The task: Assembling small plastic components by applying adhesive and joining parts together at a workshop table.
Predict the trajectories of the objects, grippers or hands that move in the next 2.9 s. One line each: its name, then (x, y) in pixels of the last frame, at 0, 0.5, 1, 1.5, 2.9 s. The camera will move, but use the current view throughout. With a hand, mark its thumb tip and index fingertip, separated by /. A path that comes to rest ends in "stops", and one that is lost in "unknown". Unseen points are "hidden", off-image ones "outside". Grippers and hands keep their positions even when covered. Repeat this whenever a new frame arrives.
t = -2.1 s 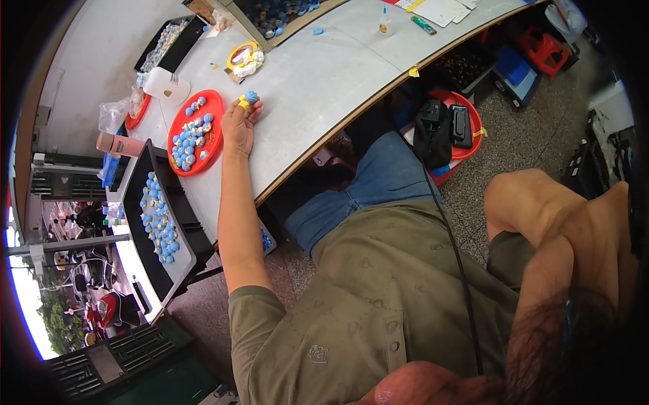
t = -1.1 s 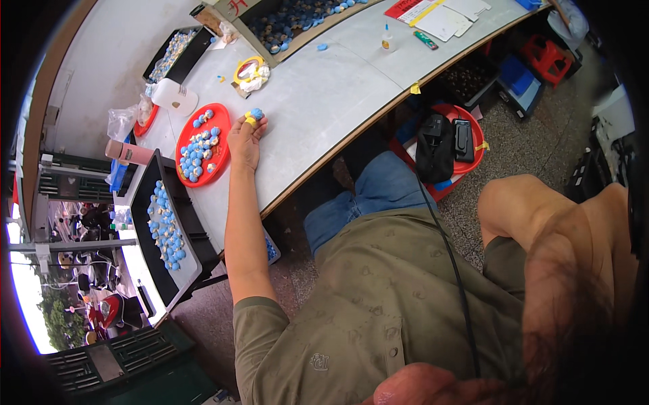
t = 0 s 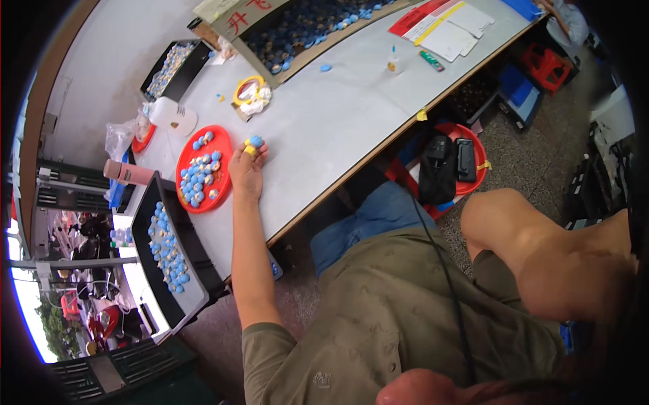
small blue and cream toy head: (256, 142) (258, 146) (262, 146) (262, 146) (207, 148)
left hand: (250, 144)/(254, 138) (255, 146)/(259, 141) (256, 149)/(260, 144) (255, 149)/(260, 145) (214, 148)/(208, 148)
right hand: (610, 307)/(590, 314) (605, 249)/(590, 289) (343, 88)/(332, 71) (331, 101)/(324, 82) (332, 113)/(338, 121)

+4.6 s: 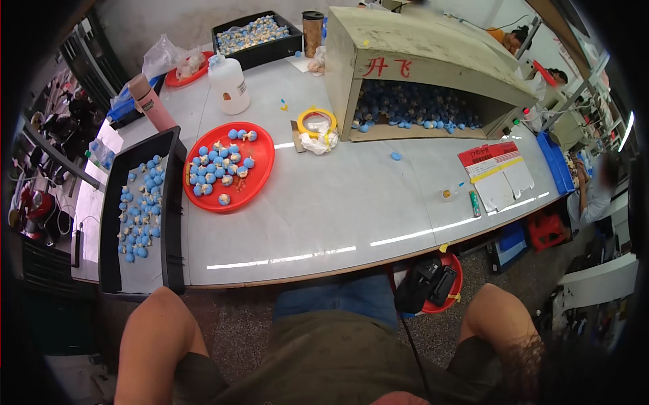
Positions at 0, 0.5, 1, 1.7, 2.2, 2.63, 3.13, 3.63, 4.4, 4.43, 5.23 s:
small blue and cream toy head: hidden hidden hidden (309, 201) (316, 212) (322, 214) (325, 226) stops
small glue bottle with blue nozzle: (449, 192) (449, 192) (449, 192) (449, 192) (433, 199) (353, 207) (352, 218) (347, 214) (345, 223) (346, 222) (346, 217)
right hand: (592, 347)/(603, 317) (457, 192)/(467, 163) (350, 152)/(351, 142) (334, 203)/(340, 194) (421, 201)/(434, 196) (348, 221)/(357, 205) (352, 231)/(356, 221) (344, 230)/(350, 222) (339, 238)/(345, 230) stops

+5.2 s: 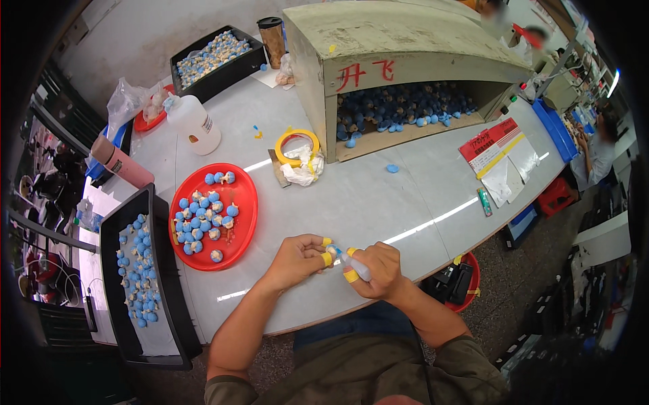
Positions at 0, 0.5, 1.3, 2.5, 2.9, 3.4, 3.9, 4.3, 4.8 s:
small blue and cream toy head: (331, 251) (329, 250) (329, 250) (330, 248) (327, 246) (323, 242) (321, 240) (318, 237) (314, 227)
small glue bottle with blue nozzle: (356, 266) (358, 268) (363, 265) (366, 267) (363, 265) (403, 238) (467, 194) (460, 195) (460, 195)
small blue plastic cap piece: (391, 168) (391, 168) (391, 168) (391, 168) (391, 168) (391, 168) (391, 168) (391, 168) (357, 192)
left hand: (332, 255)/(333, 244) (332, 253)/(331, 244) (329, 256)/(329, 241) (329, 257)/(327, 240) (328, 256)/(325, 239) (322, 252)/(321, 235) (320, 245)/(319, 230) (318, 240)/(315, 227) (317, 228)/(312, 219)
right hand: (349, 263)/(355, 255) (351, 264)/(358, 256) (354, 262)/(360, 253) (355, 265)/(360, 257) (354, 263)/(360, 255) (392, 240)/(404, 224) (459, 193)/(470, 189) (409, 179)/(417, 170) (361, 173)/(365, 168)

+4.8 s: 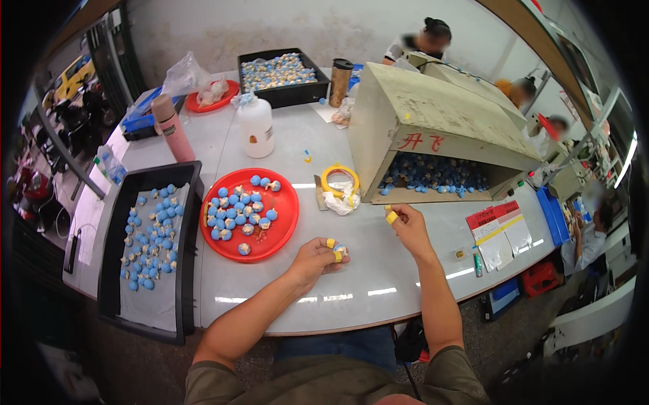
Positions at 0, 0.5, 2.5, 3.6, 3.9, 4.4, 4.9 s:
small blue and cream toy head: (341, 251) (347, 247) (350, 248) (353, 259) stops
small blue plastic cap piece: (387, 232) (349, 244) (349, 245) hidden hidden hidden hidden
left hand: (344, 252)/(340, 244) (346, 249)/(344, 244) (344, 243)/(349, 245) (350, 249)/(349, 255) stops
right hand: (390, 218)/(393, 215) (352, 246)/(356, 236) (351, 245)/(353, 245) unknown

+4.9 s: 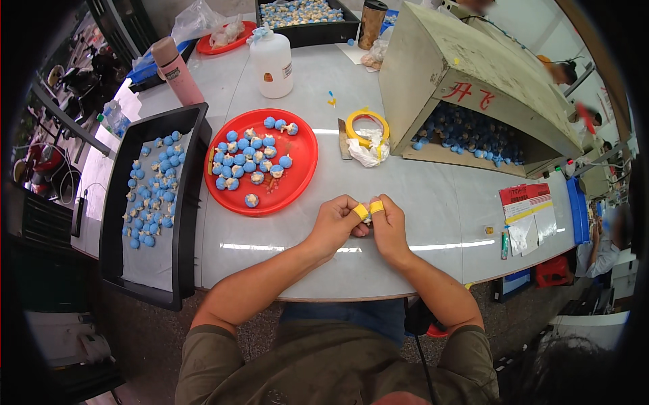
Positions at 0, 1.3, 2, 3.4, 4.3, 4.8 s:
small blue and cream toy head: (368, 217) (364, 208) stops
left hand: (366, 205)/(366, 212) (359, 209)/(359, 206) (357, 210)/(358, 207) (358, 206)/(359, 202) stops
right hand: (374, 199)/(376, 215) (369, 208)/(367, 203) (369, 211)/(368, 206) (371, 207)/(368, 203) (371, 210)/(368, 205) (371, 205)/(368, 199)

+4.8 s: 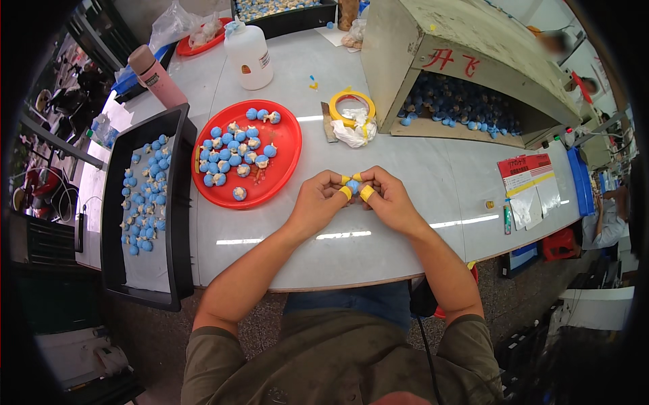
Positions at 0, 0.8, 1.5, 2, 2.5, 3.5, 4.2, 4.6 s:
small blue and cream toy head: (353, 187) (354, 188) (352, 185) (353, 184) (276, 155) (269, 176) stops
small blue and cream toy head: hidden hidden hidden hidden hidden hidden (357, 193) (343, 184)
left hand: (348, 189)/(350, 183) (348, 189)/(352, 184) (345, 179)/(349, 176) (348, 185)/(350, 179) (283, 162)/(275, 146) (328, 176)/(326, 162) (357, 197)/(357, 190) (342, 186)/(346, 181)
right hand: (362, 187)/(359, 181) (362, 188)/(361, 183) (359, 184)/(355, 182) (359, 186)/(357, 184) (402, 152)/(401, 145) (415, 119)/(421, 111) (363, 203)/(368, 186) (468, 213)/(496, 209)

